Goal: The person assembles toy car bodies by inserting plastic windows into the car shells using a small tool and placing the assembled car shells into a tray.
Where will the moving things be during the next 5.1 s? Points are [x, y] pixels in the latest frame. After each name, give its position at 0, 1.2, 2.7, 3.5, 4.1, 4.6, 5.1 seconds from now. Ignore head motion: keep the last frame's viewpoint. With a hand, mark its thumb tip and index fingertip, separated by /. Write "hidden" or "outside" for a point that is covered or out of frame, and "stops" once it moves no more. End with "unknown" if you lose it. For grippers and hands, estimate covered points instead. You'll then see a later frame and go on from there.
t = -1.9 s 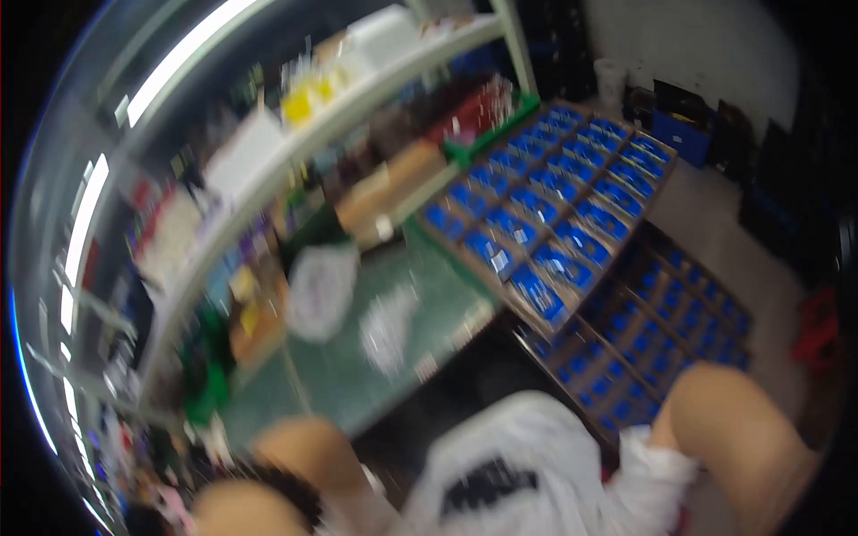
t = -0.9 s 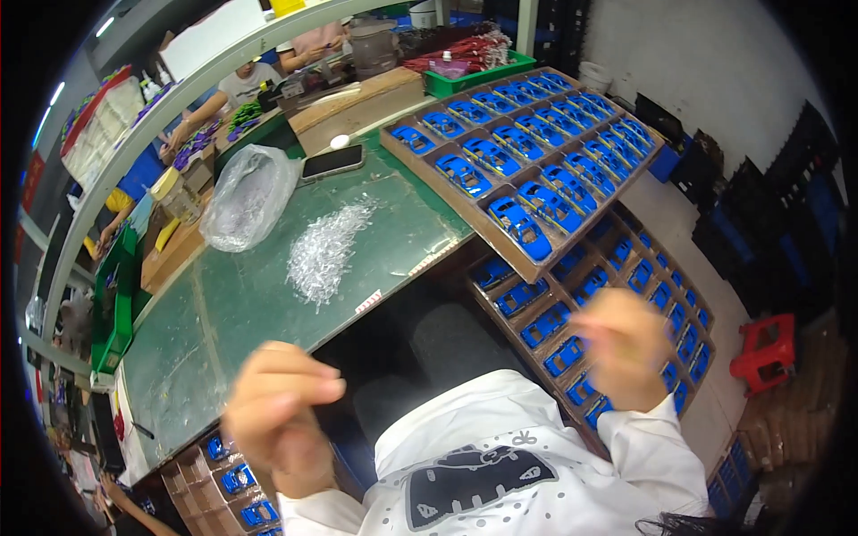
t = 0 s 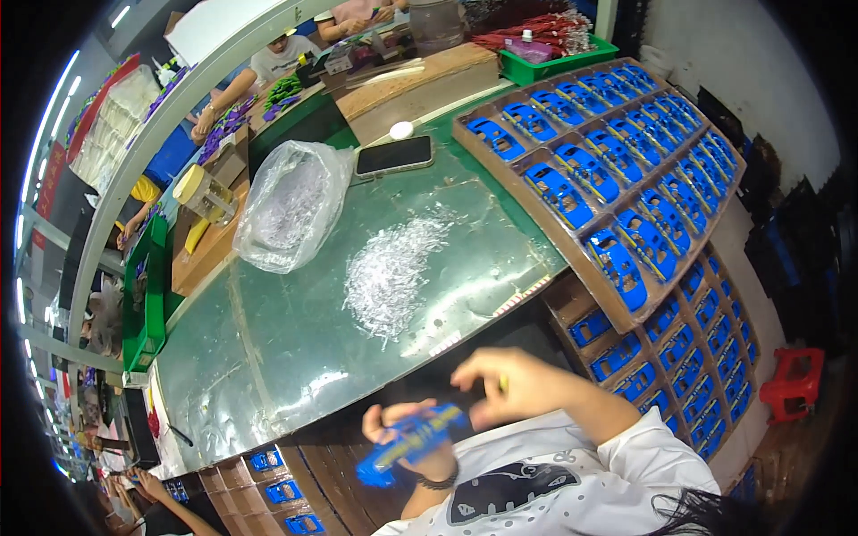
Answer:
small yellow-handled tool: [504, 385] hidden hidden hidden hidden [631, 357] [622, 342]
blue toy car shell: [413, 441] [473, 375] [464, 371] [469, 363] [494, 361] [572, 281] hidden
left hand: [411, 437]/[376, 406] [456, 374]/[445, 342] [445, 368]/[441, 336] [452, 360]/[449, 328] [485, 357]/[474, 319] [569, 281]/[579, 263] [542, 311]/[555, 278]
right hand: [469, 403]/[469, 374] [462, 335]/[470, 333] [454, 329]/[458, 324] [472, 321]/[471, 312] [507, 319]/[509, 312] [645, 329]/[634, 325] [578, 242]/[579, 232]

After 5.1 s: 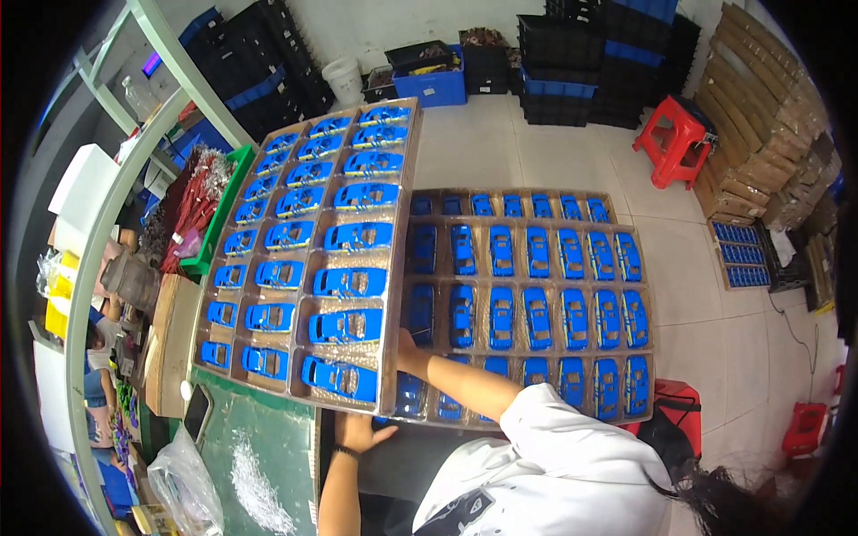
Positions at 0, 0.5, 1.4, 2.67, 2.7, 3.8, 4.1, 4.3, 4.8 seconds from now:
small yellow-handled tool: [464, 397] [432, 408] [303, 485] [342, 505] [342, 505] [441, 421] hidden hidden hidden
blue toy car shell: hidden [435, 404] outside [378, 528] [379, 528] [441, 438] hidden hidden hidden
left hand: [395, 426]/[377, 395] [392, 404]/[384, 385] outside [358, 530]/[342, 518] [358, 530]/[341, 518] [434, 440]/[426, 423] [413, 373]/[405, 358] [421, 365]/[412, 351] [435, 375]/[419, 356]
right hand: [369, 347]/[365, 335] [447, 423]/[457, 404] [306, 494]/[308, 489] [343, 509]/[344, 505] [343, 508]/[344, 504] [431, 450]/[429, 424] [427, 398]/[431, 374] [411, 398]/[416, 379] [372, 335]/[368, 330]

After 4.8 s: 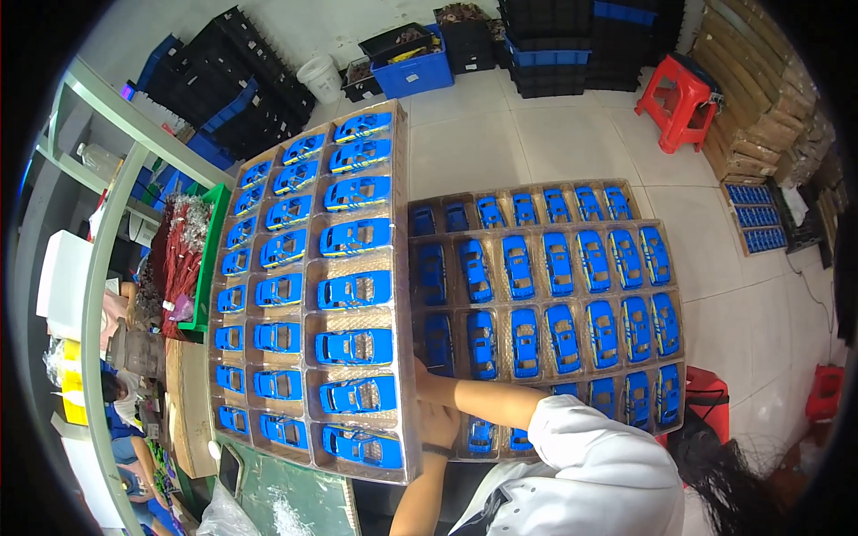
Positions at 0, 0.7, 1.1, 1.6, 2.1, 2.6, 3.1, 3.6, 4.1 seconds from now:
small yellow-handled tool: hidden hidden hidden [536, 430] outside [332, 519] [351, 532] outside outside
blue toy car shell: hidden hidden hidden [488, 436] outside outside outside outside outside
left hand: [449, 405]/[430, 390] [436, 352]/[410, 344] [457, 342]/[444, 336] [505, 458]/[461, 439] outside outside outside outside outside
right hand: [380, 375]/[375, 369] [388, 305]/[388, 297] [409, 281]/[407, 274] [514, 438]/[514, 419] outside [340, 524]/[333, 518] [335, 520]/[331, 518] outside outside

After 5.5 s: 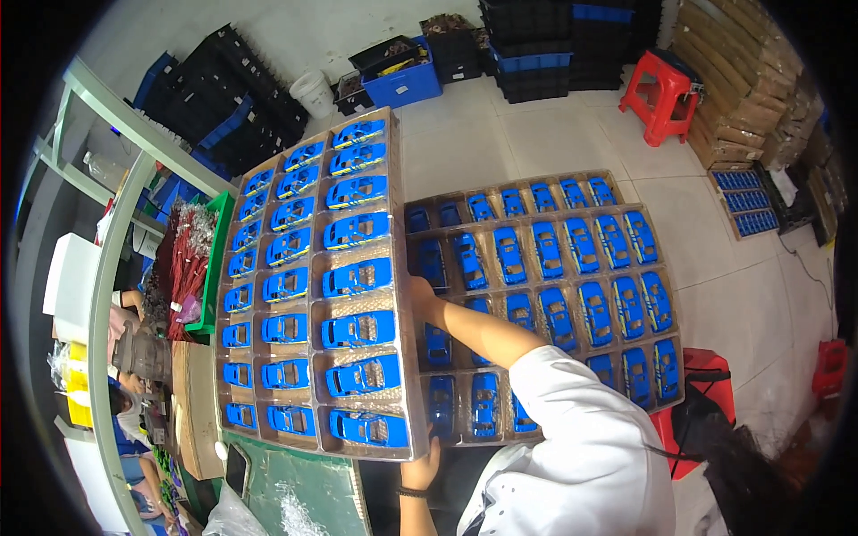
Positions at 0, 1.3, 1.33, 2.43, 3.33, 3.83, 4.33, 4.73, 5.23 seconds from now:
small yellow-handled tool: hidden outside [352, 535] outside outside [417, 535] [428, 524] outside outside
blue toy car shell: [432, 264] outside outside [455, 535] [457, 532] [466, 532] [473, 527] outside [417, 528]
left hand: [435, 442]/[429, 429] outside outside outside outside outside outside outside outside
right hand: [396, 296]/[396, 289] outside outside/[354, 535] outside outside outside/[408, 534] [419, 535]/[411, 527] [388, 522]/[382, 525] outside

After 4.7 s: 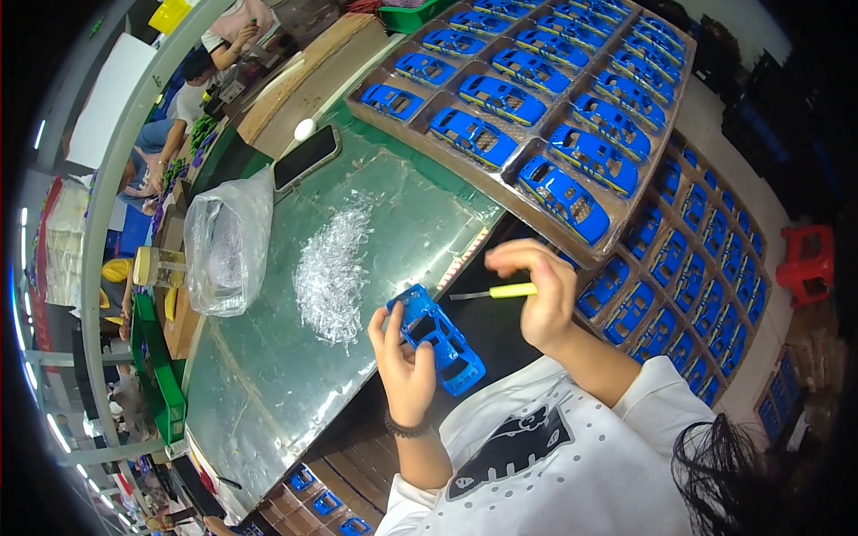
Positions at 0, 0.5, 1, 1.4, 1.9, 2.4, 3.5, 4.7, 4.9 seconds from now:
small yellow-handled tool: [507, 291] [464, 346] [472, 345] [473, 342] [473, 337] [470, 339] [647, 267] [721, 256] [418, 257]
blue toy car shell: [436, 340] [435, 330] [436, 332] [437, 332] [438, 329] [435, 329] [624, 272] hidden hidden
blue toy car shell: hidden hidden hidden hidden hidden hidden hidden [573, 372] [455, 397]
left hand: [421, 347]/[401, 306] [426, 336]/[405, 299] [423, 338]/[410, 303] [427, 333]/[407, 302] [426, 332]/[406, 300] [425, 330]/[405, 299] [606, 276]/[614, 253] [532, 364]/[584, 345] [427, 422]/[461, 375]
right hand: [545, 256]/[499, 268] [445, 335]/[448, 332] [451, 334]/[453, 334] [448, 335]/[454, 333] [449, 330]/[451, 329] [446, 331]/[450, 329] [629, 285]/[626, 265] [678, 228]/[687, 197] [397, 269]/[397, 250]

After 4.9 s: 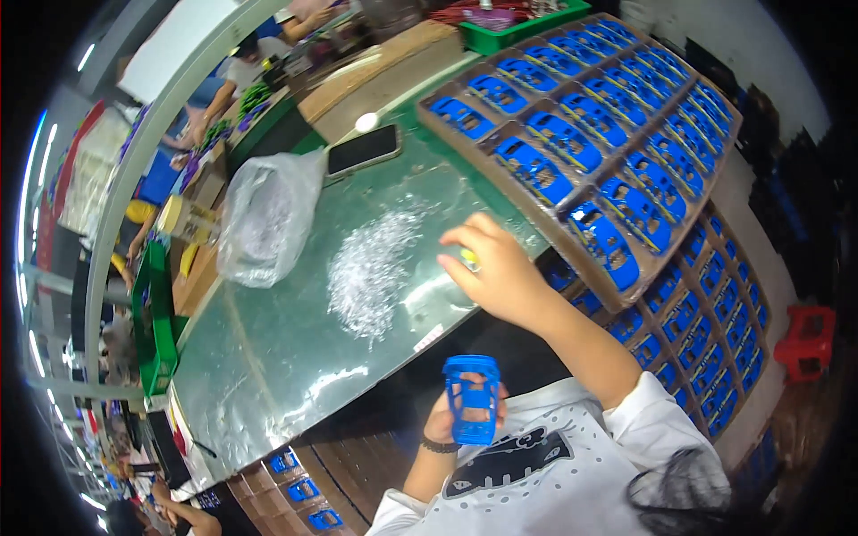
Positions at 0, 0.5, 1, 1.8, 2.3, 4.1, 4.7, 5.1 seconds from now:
small yellow-handled tool: [469, 257] [436, 226] [465, 269] [460, 289] [459, 284] [455, 291] [458, 265] [638, 335]
blue toy car shell: [472, 398] [424, 380] [447, 354] [430, 325] [419, 344] [470, 341] [470, 321] [562, 375]
left hand: [441, 417]/[480, 379] [411, 382]/[410, 352] [437, 355]/[403, 318] [414, 326]/[394, 293] [408, 348]/[373, 309] [436, 309]/[435, 300] [438, 287]/[440, 276] [536, 333]/[549, 324]
right hand: [448, 263]/[451, 246] [437, 244]/[438, 235] [438, 291]/[430, 287] [450, 307]/[442, 291] [442, 290]/[439, 284] [454, 301]/[458, 293] [455, 279]/[460, 268] [631, 313]/[611, 316]

